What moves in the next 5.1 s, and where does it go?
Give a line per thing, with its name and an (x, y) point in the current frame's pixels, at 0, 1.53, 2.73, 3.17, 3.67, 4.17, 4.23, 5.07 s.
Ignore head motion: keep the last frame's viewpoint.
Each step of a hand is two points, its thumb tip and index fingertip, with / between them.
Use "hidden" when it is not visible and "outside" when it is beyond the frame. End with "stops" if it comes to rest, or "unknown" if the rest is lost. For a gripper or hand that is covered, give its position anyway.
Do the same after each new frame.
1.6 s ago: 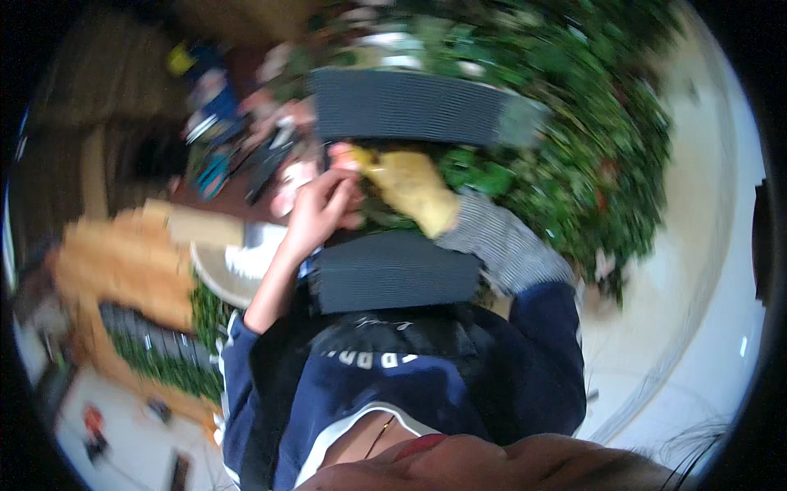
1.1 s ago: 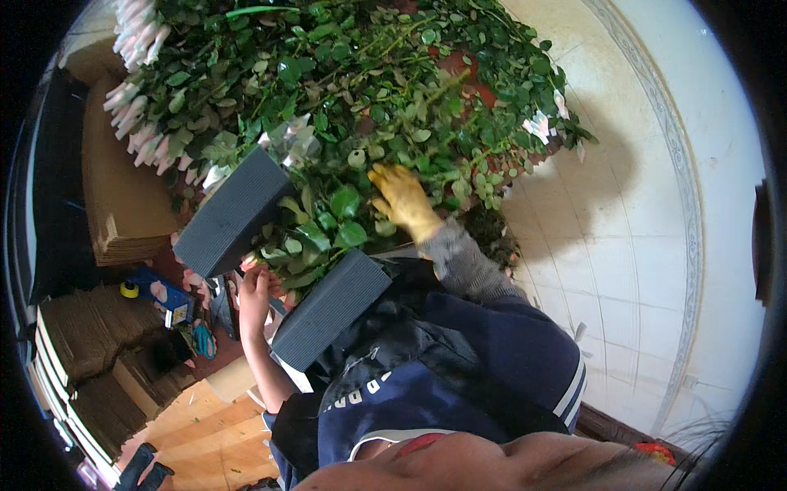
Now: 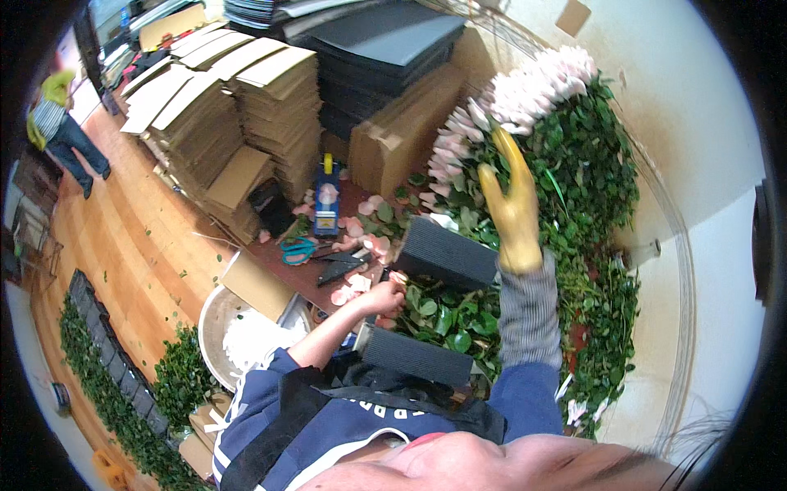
black corrugated wrapping sheet: (430, 276) (426, 288) (408, 312) (404, 315) (405, 318) (404, 326) (407, 334) (445, 314)
small brown cardboard piece: hidden hidden hidden (244, 173) (274, 205) (377, 301) (391, 299) (401, 296)
left hand: (401, 295)/(404, 296) (377, 311)/(367, 317) (455, 253)/(445, 265) (247, 195)/(224, 183) (257, 239)/(245, 178) (366, 294)/(363, 303) (380, 297)/(374, 302) (392, 312)/(386, 306)
right hand: (482, 170)/(502, 132) (417, 322)/(413, 287) (402, 320)/(396, 287) (411, 321)/(407, 286) (411, 322)/(405, 285) (409, 321)/(403, 290) (412, 325)/(407, 300) (416, 325)/(406, 298)

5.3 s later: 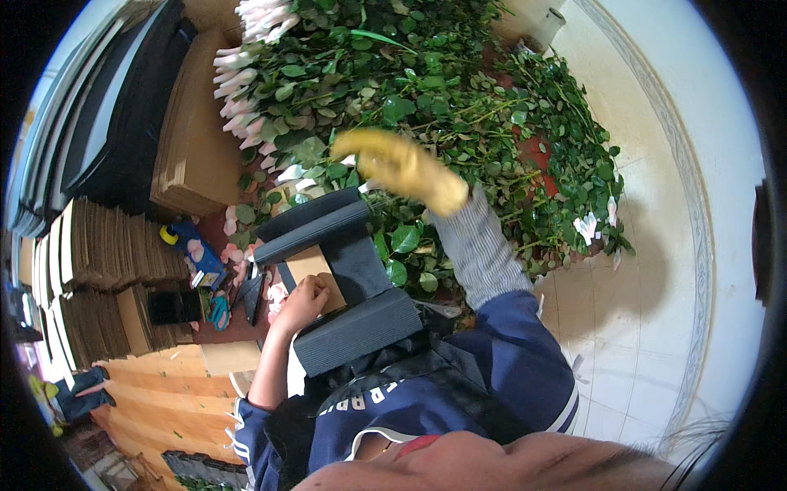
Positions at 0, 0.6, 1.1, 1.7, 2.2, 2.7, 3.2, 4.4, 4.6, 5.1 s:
pink rose with leafy stem: hidden hidden hidden hidden hidden hidden hidden (392, 108) (380, 118) (424, 136)
leafy rose with netted bud: hidden hidden hidden hidden (343, 135) (366, 71) (365, 116) hidden hidden hidden
right hand: (366, 170)/(346, 153) (415, 132)/(408, 127) (393, 123)/(391, 112) (357, 108)/(359, 83) (358, 114)/(352, 111) (356, 65)/(350, 63) (387, 88)/(373, 75) (412, 99)/(402, 78) (402, 100)/(391, 87) (460, 103)/(440, 89)

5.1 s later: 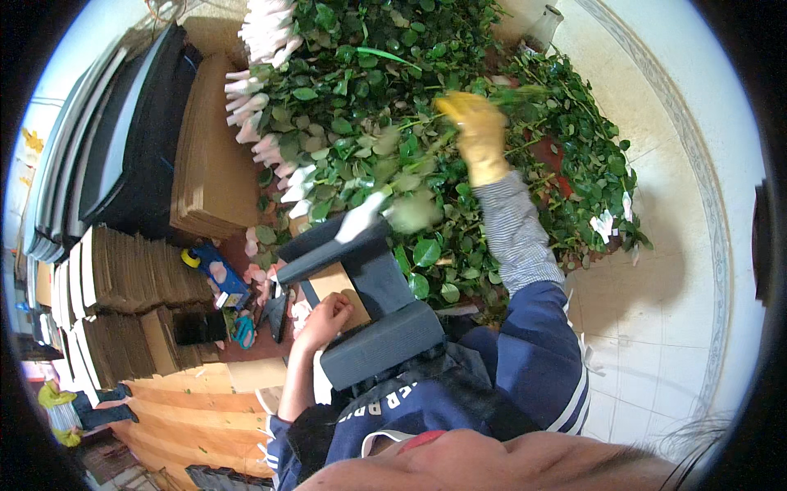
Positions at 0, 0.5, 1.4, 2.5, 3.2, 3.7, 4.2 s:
pink rose with leafy stem: (437, 147) (413, 296) (413, 293) (416, 295) (398, 297) stops
leafy rose with netted bud: hidden hidden (399, 124) (414, 118) (412, 272) (414, 272) (413, 286)
left hand: (350, 308)/(346, 304) (349, 315)/(353, 312) (361, 327)/(352, 315) (360, 325)/(351, 313) (351, 325)/(347, 311) (349, 320)/(342, 293) (345, 328)/(342, 301)
right hand: (468, 112)/(447, 100) (454, 276)/(435, 266) (421, 120)/(416, 114) (438, 115)/(443, 105) (441, 264)/(429, 257) (435, 227)/(427, 201) (428, 123)/(416, 110)

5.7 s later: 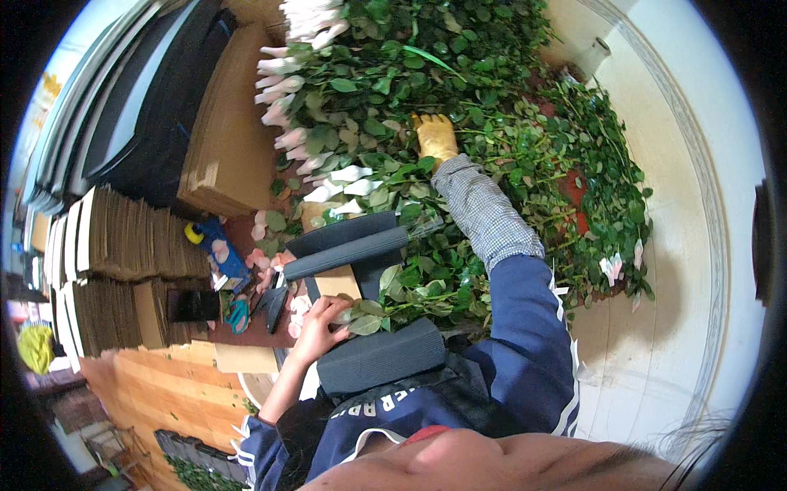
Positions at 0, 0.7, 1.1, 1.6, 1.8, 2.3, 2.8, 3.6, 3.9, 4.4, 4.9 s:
leafy rose with netted bud: hidden hidden hidden hidden hidden hidden hidden hidden hidden (485, 105) (438, 262)
bunch of leafy pink roses: (387, 120) (388, 79) (404, 112) (402, 115) (402, 115) (399, 106) (388, 48) (427, 142) (427, 142) hidden hidden
right hand: (422, 133)/(420, 120) (445, 68)/(448, 43) (431, 106)/(438, 89) (448, 156)/(452, 152) (422, 129)/(418, 122) (399, 99)/(386, 88) (408, 48)/(395, 41) (450, 213)/(449, 198) (461, 132)/(464, 115) (533, 101)/(530, 91) (503, 268)/(479, 260)

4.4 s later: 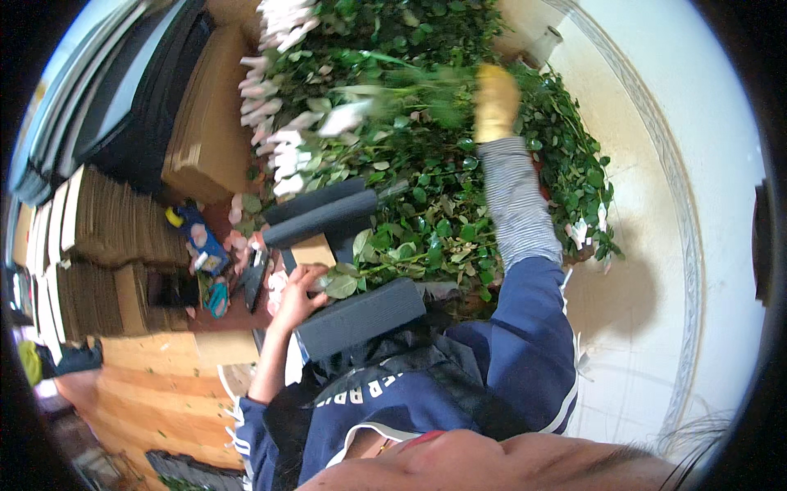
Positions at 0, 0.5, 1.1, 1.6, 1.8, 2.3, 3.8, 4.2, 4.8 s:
leafy rose with netted bud: (443, 88) (412, 233) (405, 252) stops
leafy rose with netted bud: hidden hidden hidden hidden (404, 130) (392, 99) (397, 152) (417, 173) (407, 172)
leafy rose with netted bud: hidden hidden hidden hidden hidden hidden hidden (405, 121) (396, 89)
left hand: (323, 297)/(325, 269) (328, 296)/(321, 279) (316, 291)/(316, 255) (315, 296)/(313, 256) (317, 296)/(314, 257) (315, 293)/(312, 254) (316, 289)/(312, 259) stops
right hand: (485, 79)/(482, 71) (469, 232)/(446, 226) (442, 179)/(427, 161) (423, 150)/(414, 140) (426, 180)/(419, 174) (458, 117)/(437, 96) (417, 154)/(413, 144) (447, 173)/(436, 165) (413, 93)/(401, 87)

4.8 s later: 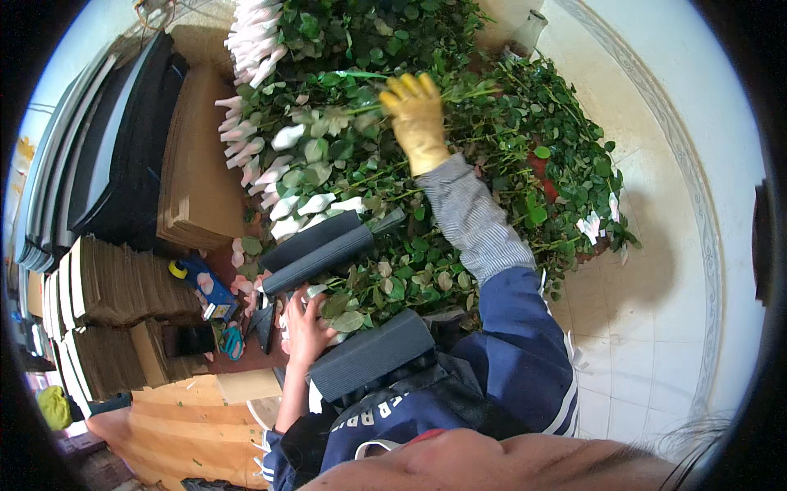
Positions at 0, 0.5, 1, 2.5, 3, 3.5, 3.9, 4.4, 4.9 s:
pink rose with leafy stem: hidden hidden hidden hidden hidden (304, 344) (304, 344) (346, 327) (321, 332)
leafy rose with netted bud: hidden hidden hidden (367, 99) (415, 237) (400, 253) (376, 263) stops
leafy rose with netted bud: (381, 107) (450, 170) (450, 170) hidden hidden hidden hidden hidden hidden
left hand: (332, 328)/(322, 296) (334, 328)/(324, 297) (334, 329)/(324, 297) (335, 324)/(323, 293) (348, 318)/(331, 290) (344, 321)/(326, 295) (313, 335)/(322, 345) (311, 344)/(309, 351) (286, 349)/(282, 358)
right hand: (401, 108)/(387, 103) (453, 151)/(441, 136) (390, 92)/(379, 87) (408, 85)/(403, 79) (491, 222)/(475, 210) (463, 245)/(450, 231) (367, 328)/(353, 316) (379, 321)/(384, 315) (364, 323)/(368, 311)

